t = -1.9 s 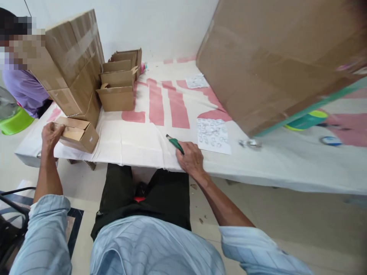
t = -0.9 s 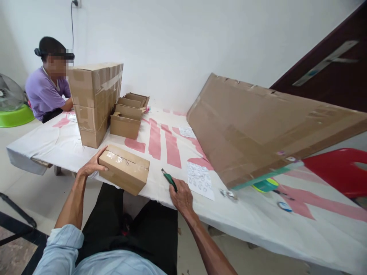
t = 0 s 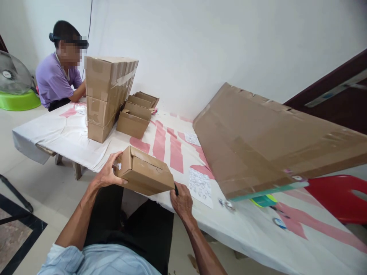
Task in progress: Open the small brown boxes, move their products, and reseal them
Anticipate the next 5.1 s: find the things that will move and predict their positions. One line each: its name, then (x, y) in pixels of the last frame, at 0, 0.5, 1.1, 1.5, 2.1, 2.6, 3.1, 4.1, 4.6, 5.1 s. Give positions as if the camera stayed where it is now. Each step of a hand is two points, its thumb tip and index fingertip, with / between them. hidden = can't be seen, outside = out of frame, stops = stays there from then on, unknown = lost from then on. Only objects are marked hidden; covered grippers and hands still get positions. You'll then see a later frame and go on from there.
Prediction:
small brown cardboard box: (143, 171) (147, 172) (143, 175) (142, 175) (143, 174) (146, 166) (148, 165) (148, 165) (147, 166) (143, 166)
green utility knife: (175, 189) (177, 191) hidden hidden hidden (185, 181) stops
left hand: (126, 183)/(123, 152) (135, 186)/(129, 155) (152, 191)/(144, 156) (153, 191)/(145, 156) (152, 191)/(145, 156) (132, 174)/(124, 149) (129, 171)/(122, 146) (129, 172)/(123, 147) (128, 172)/(122, 148) (126, 171)/(118, 148)
right hand: (173, 189)/(171, 182) (175, 187)/(173, 181) (142, 166)/(139, 166) (143, 167)/(142, 168) (148, 163)/(145, 168) (234, 175)/(231, 178) (204, 188)/(202, 189) (195, 187)/(194, 186) (195, 190)/(189, 189) (199, 195)/(191, 190)

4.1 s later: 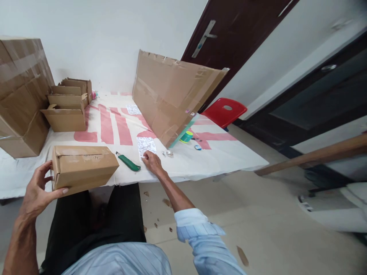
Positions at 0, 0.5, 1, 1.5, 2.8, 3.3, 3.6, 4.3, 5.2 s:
right hand: (144, 159)/(143, 159) (144, 162)/(140, 163) (146, 165)/(141, 163) (150, 161)/(145, 159) (148, 158)/(143, 156) (149, 159)/(144, 156) (149, 157)/(144, 155) (150, 157)/(145, 154) (156, 156)/(152, 155)

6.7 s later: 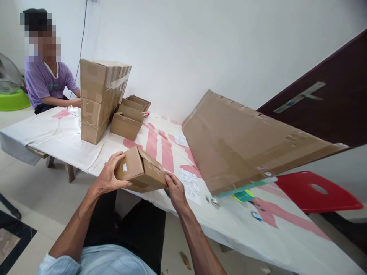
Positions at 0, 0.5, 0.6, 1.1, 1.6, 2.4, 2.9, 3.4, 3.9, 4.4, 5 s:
small brown cardboard box: (142, 170) (141, 169) (142, 169) (144, 170) (146, 170) (149, 168) (148, 168) (148, 168) (147, 168) (147, 168) (141, 170)
left hand: (130, 185)/(127, 155) (131, 181)/(128, 162) (131, 182)/(129, 163) (136, 185)/(133, 166) (137, 185)/(134, 158) (150, 186)/(147, 159) (150, 187)/(147, 160) (149, 187)/(145, 160) (144, 187)/(142, 160) (142, 186)/(142, 167) (127, 186)/(125, 168)
right hand: (165, 174)/(161, 173) (166, 175)/(161, 173) (165, 175)/(161, 173) (167, 177)/(163, 175) (171, 175)/(167, 174) (153, 166)/(147, 167) (151, 167)/(147, 171) (149, 166)/(147, 171) (157, 166)/(150, 163) (157, 167)/(153, 159) (151, 170)/(150, 160)

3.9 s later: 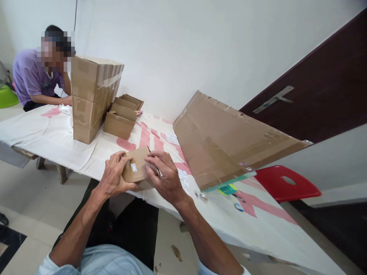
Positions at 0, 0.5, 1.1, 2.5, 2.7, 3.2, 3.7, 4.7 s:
small brown cardboard box: (139, 167) (139, 168) (134, 170) (131, 170) (125, 171) (124, 173) (126, 173) (126, 176)
green utility knife: (164, 193) (164, 193) (164, 193) (164, 193) (164, 193) (164, 193) (157, 182) (135, 164)
left hand: (137, 186)/(134, 159) (135, 185)/(135, 166) (120, 186)/(118, 168) (118, 185)/(115, 161) (112, 181)/(105, 158) (108, 180)/(105, 162) (110, 175)/(106, 165) (111, 179)/(108, 164)
right hand: (149, 165)/(143, 162) (149, 167)/(145, 158) (144, 170)/(143, 159) (145, 167)/(140, 158) (139, 170)/(139, 157) (141, 168)/(139, 162) (156, 185)/(158, 183) (133, 165)/(131, 167)

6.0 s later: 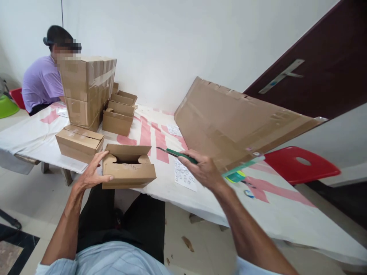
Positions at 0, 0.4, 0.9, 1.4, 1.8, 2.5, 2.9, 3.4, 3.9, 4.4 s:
green utility knife: (181, 156) (159, 177) hidden hidden hidden hidden hidden (166, 183) stops
left hand: (113, 176)/(110, 152) (114, 178)/(108, 148) (113, 178)/(108, 148) (114, 179)/(108, 147) (113, 179)/(109, 148) (116, 184)/(110, 151) (116, 183)/(110, 151) (116, 184)/(111, 152) (116, 183)/(110, 150) (116, 181)/(110, 150)
right hand: (177, 157)/(174, 157) (162, 172)/(159, 170) (147, 174)/(145, 176) (141, 168)/(140, 164) (157, 163)/(150, 156) (155, 164)/(154, 167) (137, 163)/(136, 164) (150, 158)/(150, 161) (145, 161)/(145, 160) (132, 169)/(131, 169)

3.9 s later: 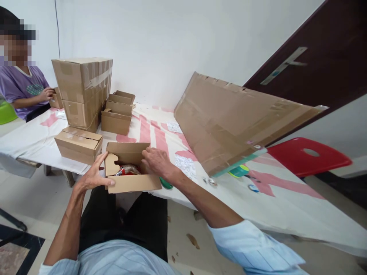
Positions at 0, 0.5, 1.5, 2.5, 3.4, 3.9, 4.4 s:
small brown cardboard box: (131, 169) (132, 168) (133, 162) (133, 162) (133, 162) (139, 159) (139, 165)
red snack packet: (128, 171) (125, 169) (142, 122) (137, 126) (159, 106) (134, 132) (121, 126)
left hand: (115, 182)/(109, 151) (115, 181)/(109, 150) (131, 137)/(125, 129) (124, 129)/(119, 131) (132, 117)/(128, 106) (124, 152)/(126, 139) (113, 134)/(116, 137)
right hand: (144, 160)/(144, 159) (132, 168)/(131, 168) unknown

